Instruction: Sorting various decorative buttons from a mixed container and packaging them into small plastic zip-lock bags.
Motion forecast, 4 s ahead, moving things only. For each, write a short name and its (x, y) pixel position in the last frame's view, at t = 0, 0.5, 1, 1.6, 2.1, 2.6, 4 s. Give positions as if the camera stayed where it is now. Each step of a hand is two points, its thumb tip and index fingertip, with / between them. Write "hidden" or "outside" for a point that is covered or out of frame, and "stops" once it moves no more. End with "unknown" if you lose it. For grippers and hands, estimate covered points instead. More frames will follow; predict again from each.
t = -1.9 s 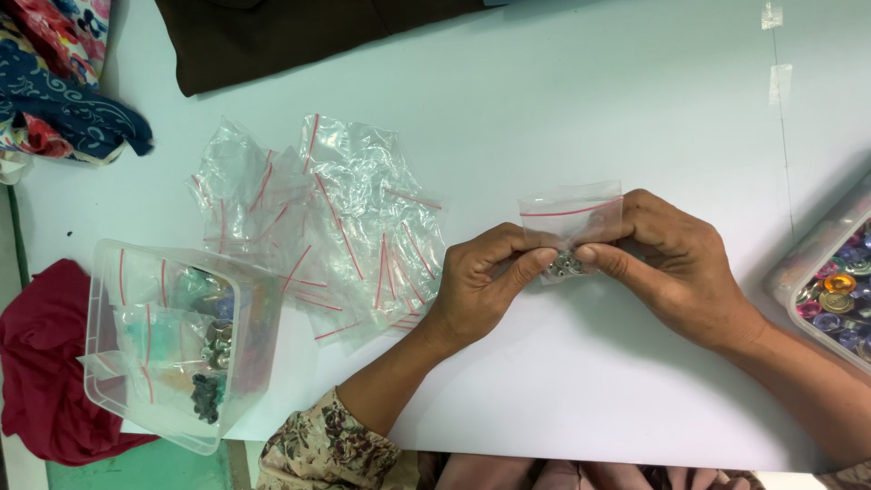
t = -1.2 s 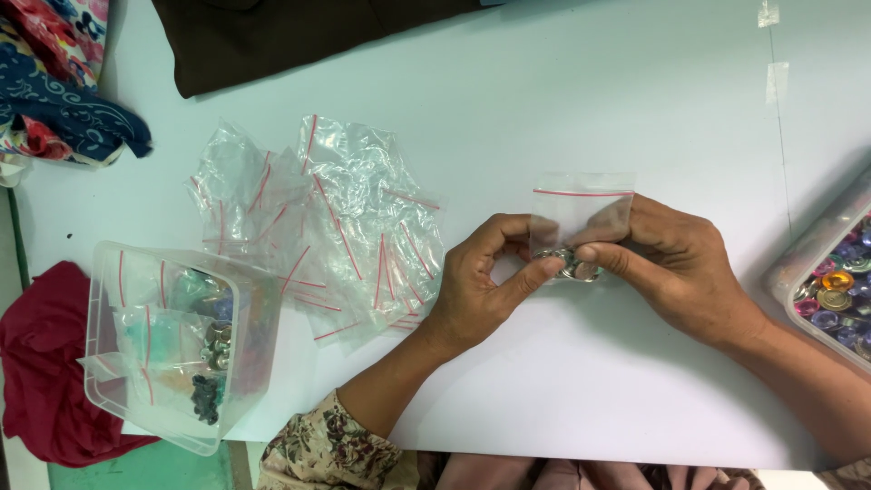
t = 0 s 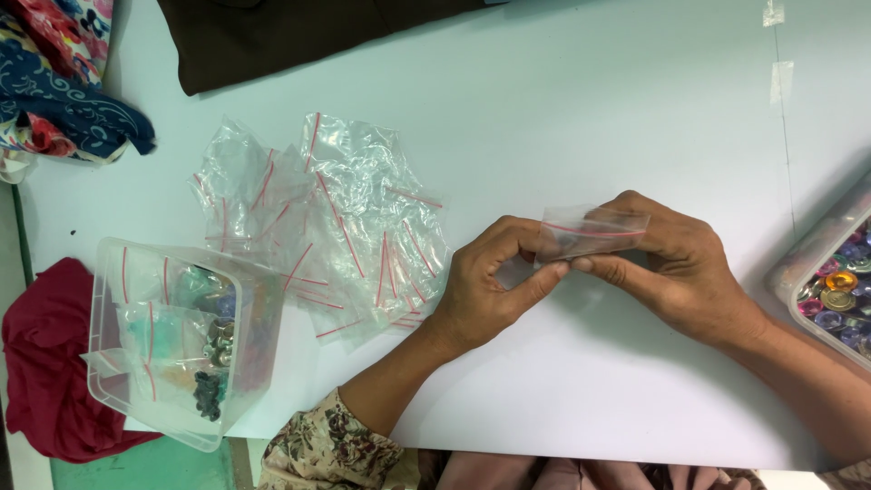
small zip-lock bag of silver buttons: (589, 238) (591, 254) (569, 267) (566, 264) (540, 265) (428, 304) (159, 318)
left hand: (560, 267)/(555, 256) (565, 272)/(557, 263) (554, 279)/(554, 269) (537, 280)/(536, 270) (496, 281)/(496, 269) (328, 349)/(323, 340) (124, 384)/(96, 377)
right hand: (585, 265)/(576, 248) (617, 252)/(610, 234) (590, 277)/(584, 270) (604, 266)/(600, 257) (556, 291)/(540, 285) (434, 353)/(423, 332) (174, 356)/(159, 350)

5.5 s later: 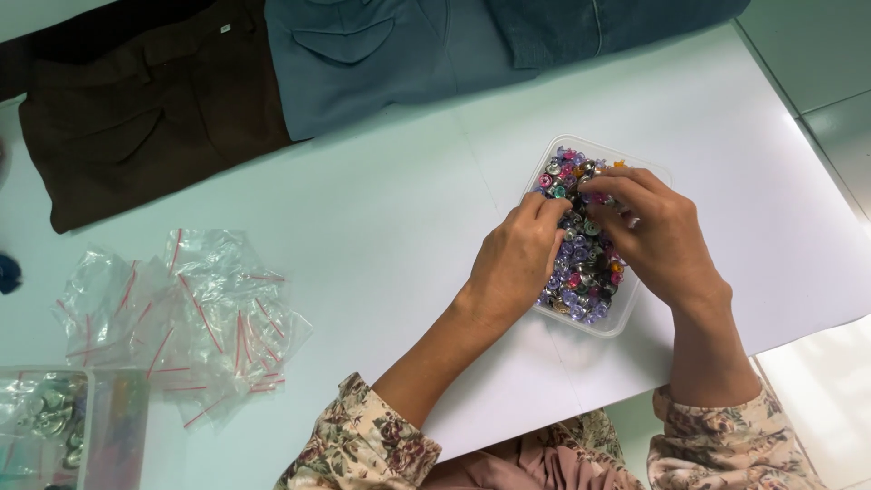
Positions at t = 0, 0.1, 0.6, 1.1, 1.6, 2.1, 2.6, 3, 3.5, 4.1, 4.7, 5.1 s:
dark-rimmed button with silver back: hidden hidden hidden hidden hidden hidden (422, 249) (414, 253) (405, 259) (395, 265) stops
brown metal shank button: hidden hidden hidden hidden hidden (571, 215) (455, 261) (413, 260) (410, 254) (405, 246) stops
left hand: (559, 235)/(566, 205) (560, 234)/(569, 206) (553, 240)/(572, 227) (550, 255)/(560, 245) (568, 261)/(561, 243) (541, 268)/(535, 246) (401, 254)/(389, 274) (372, 262)/(385, 270) (369, 258)/(381, 266) (518, 272)/(516, 257) (505, 262)/(503, 250) (502, 264)/(499, 261)
right hand: (595, 209)/(583, 189) (603, 207)/(590, 188) (608, 210)/(590, 192) (587, 212)/(567, 194) (584, 208)/(576, 188) (577, 215)/(581, 204) (441, 265)/(443, 258) (408, 274)/(401, 262) (427, 261)/(416, 259) (551, 253)/(538, 235) (557, 254)/(540, 238) (545, 238)/(554, 240)

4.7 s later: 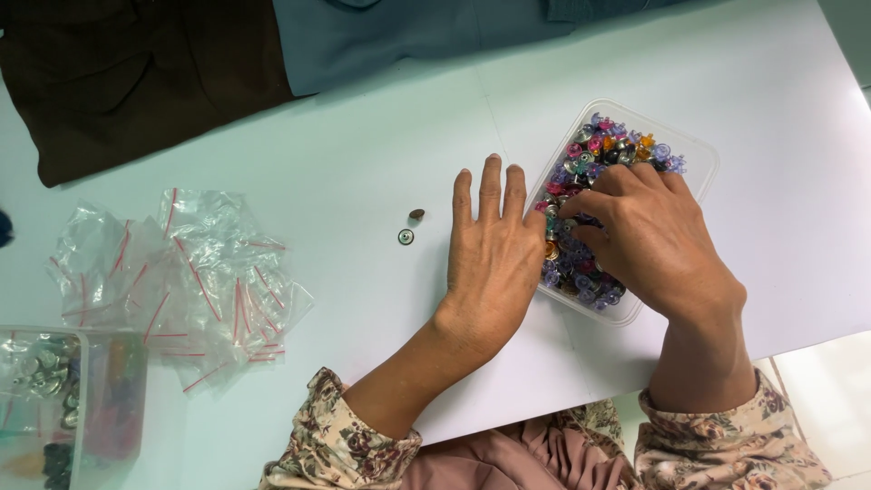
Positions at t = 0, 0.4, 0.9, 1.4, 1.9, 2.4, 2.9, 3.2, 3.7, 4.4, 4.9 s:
dark-rimmed button with silver back: hidden hidden hidden (428, 244) (419, 251) (411, 256) (404, 261) stops
brown metal shank button: hidden hidden hidden (530, 211) (436, 270) (426, 256) stops
left hand: (526, 238)/(525, 225) (522, 240)/(518, 236) (519, 220)/(518, 224) (412, 243)/(415, 247) (393, 252)/(397, 257) (393, 263)/(399, 255) (379, 252)/(388, 253) (401, 230)/(404, 230) (547, 266)/(532, 265) (551, 248)/(548, 215) (544, 245)/(535, 227)
right hand: (583, 232)/(565, 214) (572, 215)/(581, 216) (564, 205)/(579, 203) (522, 220)/(532, 216) (423, 282)/(428, 281) (415, 278)/(418, 272) (417, 279)/(413, 275) (413, 322)/(402, 322) (554, 257)/(553, 257) (564, 232)/(565, 218) (543, 270)/(558, 255)

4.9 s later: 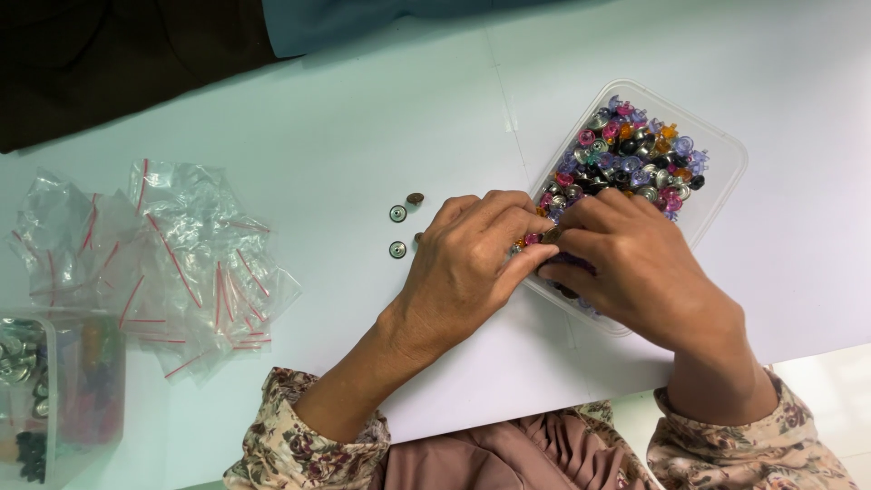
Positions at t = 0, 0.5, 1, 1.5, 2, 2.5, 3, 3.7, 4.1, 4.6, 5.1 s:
brown metal shank button: (550, 237) (544, 243) (423, 247) (402, 274) (403, 284) (406, 282) (410, 280) (410, 280) (410, 280) (410, 280) hidden
brown metal shank button: hidden hidden (500, 297) (420, 276) stops
brown metal shank button: hidden hidden hidden hidden hidden hidden hidden (609, 243) (441, 338) (393, 325) (405, 326)
left hand: (551, 247)/(544, 228) (541, 262)/(529, 240) (412, 272)/(402, 255) (383, 290)/(380, 274) (383, 301)/(383, 276) (418, 277)/(410, 271) (578, 279)/(566, 284) (556, 287)/(539, 286) (392, 322)/(386, 322) (383, 318)/(377, 322) (401, 313)/(401, 306)
right hand: (546, 268)/(563, 252) (555, 243)/(554, 223) (478, 314)/(488, 291) (408, 282)/(399, 274) (405, 292)/(395, 278) (469, 304)/(454, 299) (612, 257)/(612, 248) (610, 246)/(625, 242) (451, 348)/(452, 339) (408, 322)/(398, 322) (433, 369)/(426, 355)

